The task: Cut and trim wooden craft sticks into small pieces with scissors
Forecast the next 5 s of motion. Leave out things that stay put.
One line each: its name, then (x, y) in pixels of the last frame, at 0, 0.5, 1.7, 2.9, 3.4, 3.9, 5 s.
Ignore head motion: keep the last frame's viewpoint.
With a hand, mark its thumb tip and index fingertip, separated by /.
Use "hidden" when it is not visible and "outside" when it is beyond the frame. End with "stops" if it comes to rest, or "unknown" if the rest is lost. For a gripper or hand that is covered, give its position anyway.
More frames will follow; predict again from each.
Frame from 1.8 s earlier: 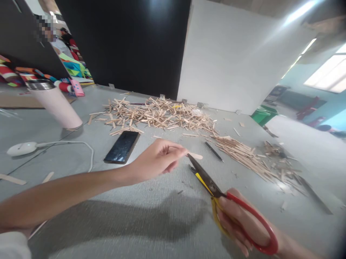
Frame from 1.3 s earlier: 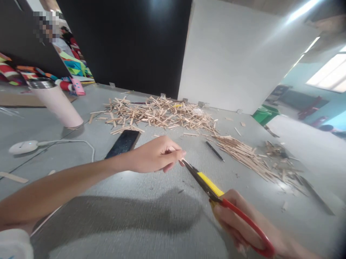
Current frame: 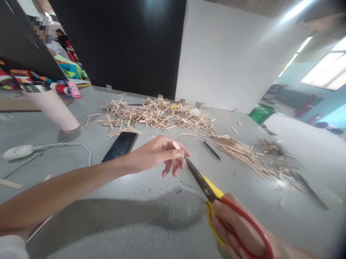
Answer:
red and yellow scissors: (216, 201) (215, 201) (213, 191) (221, 185) (221, 203) hidden (215, 214)
wooden craft stick: (181, 153) (180, 158) (183, 154) (177, 145) (183, 155) (181, 158) (181, 162)
left hand: (188, 152)/(188, 163) (188, 150)/(189, 164) (182, 163)/(191, 160) (180, 148)/(178, 154) (186, 166)/(186, 163) (184, 169)/(185, 160) (186, 177)/(186, 160)
right hand: (208, 197)/(224, 236) (211, 198)/(218, 234) (210, 189)/(222, 225) (220, 183)/(222, 215) (225, 208)/(229, 240) unknown

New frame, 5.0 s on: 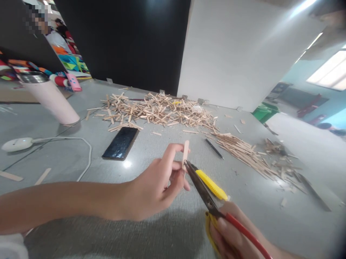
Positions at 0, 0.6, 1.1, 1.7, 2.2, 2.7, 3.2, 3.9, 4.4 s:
red and yellow scissors: (217, 214) (216, 216) (221, 208) (220, 200) (216, 200) (223, 200) (224, 193) (221, 200) (223, 196)
wooden craft stick: (184, 160) (185, 161) (184, 158) (182, 155) (183, 155) (182, 158) (183, 149) (185, 154) (187, 155)
left hand: (189, 176)/(189, 159) (189, 177)/(190, 157) (185, 174)/(190, 162) (185, 169)/(188, 161) (184, 169)/(187, 164) (183, 168)/(188, 167) (189, 157)/(191, 152) (190, 163)/(193, 160) (185, 164)/(199, 154)
right hand: (214, 220)/(224, 252) (215, 224)/(227, 254) (208, 210)/(231, 251) (215, 204)/(237, 238) (206, 203)/(231, 240) (214, 194)/(233, 238) (224, 191)/(228, 230) (214, 198)/(230, 232) (217, 193)/(241, 235)

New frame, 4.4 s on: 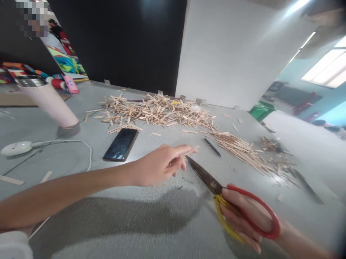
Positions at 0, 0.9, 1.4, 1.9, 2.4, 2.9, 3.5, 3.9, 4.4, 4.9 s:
red and yellow scissors: (222, 192) (224, 210) (224, 223) (222, 219) (220, 216) (215, 202) (201, 194) (212, 199) (235, 208) (236, 208)
wooden craft stick: (187, 153) (190, 165) (195, 169) (194, 170) (193, 170) (194, 166) (193, 139) (197, 144) (204, 154) (191, 149)
left hand: (185, 162)/(198, 153) (191, 165)/(184, 176) (193, 177)/(197, 178) (189, 179)/(195, 178) (188, 178)/(193, 181) (188, 170)/(190, 176) (187, 140)/(190, 144) (200, 155)/(196, 151) (215, 166)/(203, 177) (215, 149)/(215, 171)
right hand: (217, 189)/(240, 228) (230, 212)/(226, 239) (229, 220)/outside unknown

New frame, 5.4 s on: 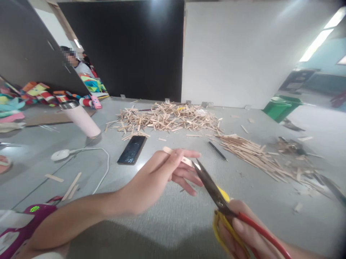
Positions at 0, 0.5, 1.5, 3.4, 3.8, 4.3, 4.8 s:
red and yellow scissors: (227, 211) (228, 217) (230, 211) (225, 218) (225, 215) (219, 213) (219, 214)
wooden craft stick: (179, 157) (186, 162) (185, 161) (187, 164) (183, 162) (182, 163) (183, 168)
left hand: (192, 147)/(205, 159) (193, 155)/(202, 149) (194, 153)/(205, 171) (192, 155)/(199, 150) (195, 157)/(201, 169) (193, 155)/(197, 184) (194, 159)/(193, 188)
right hand: (232, 222)/(227, 239) (234, 227)/outside (227, 208)/outside (225, 221)/(235, 252) (218, 222)/(227, 239) (219, 226)/(217, 229) (220, 220)/(221, 234)

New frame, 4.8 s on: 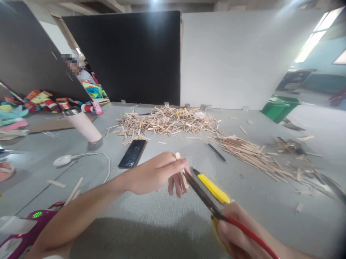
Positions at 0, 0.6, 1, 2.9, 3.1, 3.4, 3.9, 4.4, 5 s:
left hand: (193, 161)/(192, 189) (194, 161)/(190, 190) (194, 163)/(179, 188) (191, 175)/(185, 176) (190, 176)/(189, 173) (190, 181)/(193, 170) (194, 182)/(195, 174) (192, 181)/(193, 172) (188, 178)/(194, 174)
right hand: (219, 221)/(222, 236) (215, 222)/(232, 251) (215, 212)/outside unknown

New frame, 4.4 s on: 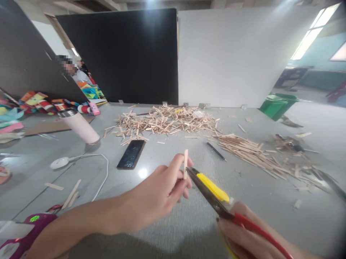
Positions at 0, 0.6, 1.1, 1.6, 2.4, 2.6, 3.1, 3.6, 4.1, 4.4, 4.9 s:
red and yellow scissors: (224, 214) (221, 212) (220, 216) (222, 204) (221, 207) (221, 207) (225, 210) (225, 207) (224, 206) (225, 207) (229, 208)
wooden craft stick: (185, 167) (182, 167) (183, 168) (182, 164) (184, 165) (186, 163) (185, 166) (184, 160) (185, 163) stops
left hand: (190, 180)/(191, 171) (186, 178)/(193, 174) (185, 182)/(192, 179) (183, 170)/(191, 170) (187, 173)/(192, 172) (190, 173)/(194, 172) (185, 176)/(193, 177) (190, 168)/(194, 163) (191, 172)/(194, 169) (192, 170)/(192, 171) (189, 166)/(175, 182)
right hand: (218, 224)/(233, 246) (220, 216)/(227, 242) (213, 223)/(227, 240) (216, 197)/(237, 243) (213, 208)/(236, 250) (212, 210)/(242, 252) (218, 211)/(247, 255) (228, 209)/(237, 250) (218, 207)/(244, 252) (216, 206)/(243, 252) (228, 198)/(258, 249)

